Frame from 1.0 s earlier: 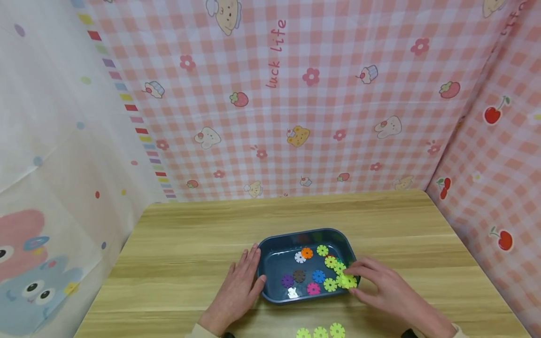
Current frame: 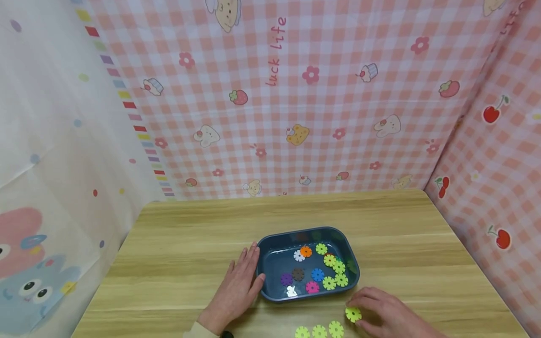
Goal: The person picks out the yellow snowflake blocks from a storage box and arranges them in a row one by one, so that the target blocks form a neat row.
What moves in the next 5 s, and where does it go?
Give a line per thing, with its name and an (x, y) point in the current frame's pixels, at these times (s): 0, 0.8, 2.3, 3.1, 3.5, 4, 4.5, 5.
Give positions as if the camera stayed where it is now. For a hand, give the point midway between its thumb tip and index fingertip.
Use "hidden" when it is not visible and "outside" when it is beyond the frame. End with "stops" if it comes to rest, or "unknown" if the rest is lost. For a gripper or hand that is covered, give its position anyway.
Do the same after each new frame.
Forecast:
yellow snowflake block: (353, 315) (353, 325) stops
yellow snowflake block: (321, 249) (321, 249) (321, 249) (311, 258) (310, 258) (311, 260) (310, 261) (311, 256)
right hand: (344, 309) (345, 319) (313, 256) (302, 254) (305, 253) (306, 257) (306, 257) (307, 249)

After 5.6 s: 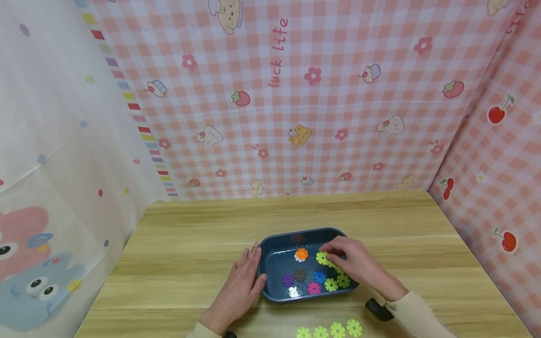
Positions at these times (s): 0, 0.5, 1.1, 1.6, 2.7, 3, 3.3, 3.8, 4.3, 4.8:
yellow snowflake block: (323, 257) (339, 266) (360, 281) (372, 305) (372, 325) stops
right hand: (320, 251) (335, 257) (356, 271) (367, 294) (366, 311) (366, 311) (367, 301) (358, 271) (344, 258) (332, 254)

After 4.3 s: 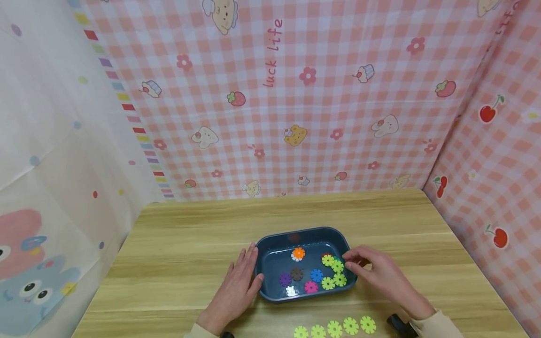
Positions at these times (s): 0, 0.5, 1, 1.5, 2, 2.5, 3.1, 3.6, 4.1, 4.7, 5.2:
yellow snowflake block: (328, 260) (328, 260) (328, 260) (322, 261) (314, 265) (314, 265) (313, 264) (323, 261) (341, 267) (365, 272) (377, 284)
right hand: (340, 257) (329, 252) (317, 256) (312, 260) (307, 261) (307, 263) (307, 261) (316, 260) (335, 263) (357, 269) (370, 280)

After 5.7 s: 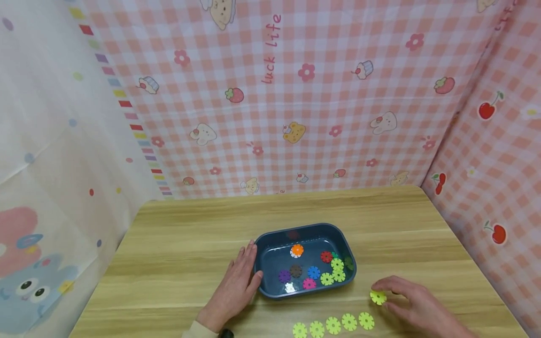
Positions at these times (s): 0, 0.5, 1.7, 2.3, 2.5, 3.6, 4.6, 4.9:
yellow snowflake block: (378, 297) (381, 306) (383, 317) stops
right hand: (369, 292) (371, 302) (373, 303) (355, 264) (349, 254) stops

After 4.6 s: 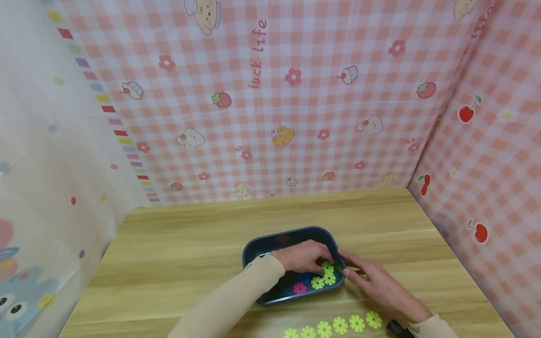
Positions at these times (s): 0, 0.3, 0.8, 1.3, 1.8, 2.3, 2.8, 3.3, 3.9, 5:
yellow snowflake block: (328, 269) (327, 269) (324, 261) (316, 257) (309, 258) (300, 263) (291, 274) (280, 286) (267, 301) (269, 337)
left hand: (326, 263) (325, 266) (323, 261) (316, 256) (311, 257) (302, 262) (292, 271) (281, 284) (270, 298) (271, 328)

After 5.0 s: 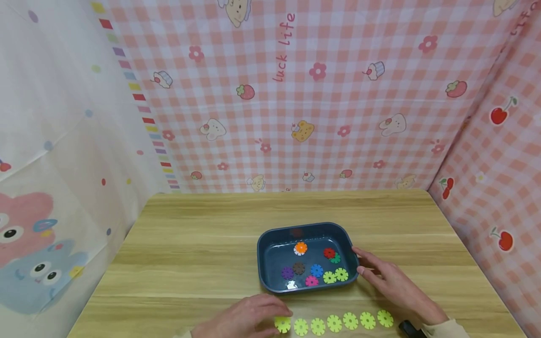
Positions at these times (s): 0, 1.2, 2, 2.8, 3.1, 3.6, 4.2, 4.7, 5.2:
left hand: (284, 316) (286, 320) (285, 323) (310, 287) (324, 267) (328, 269) stops

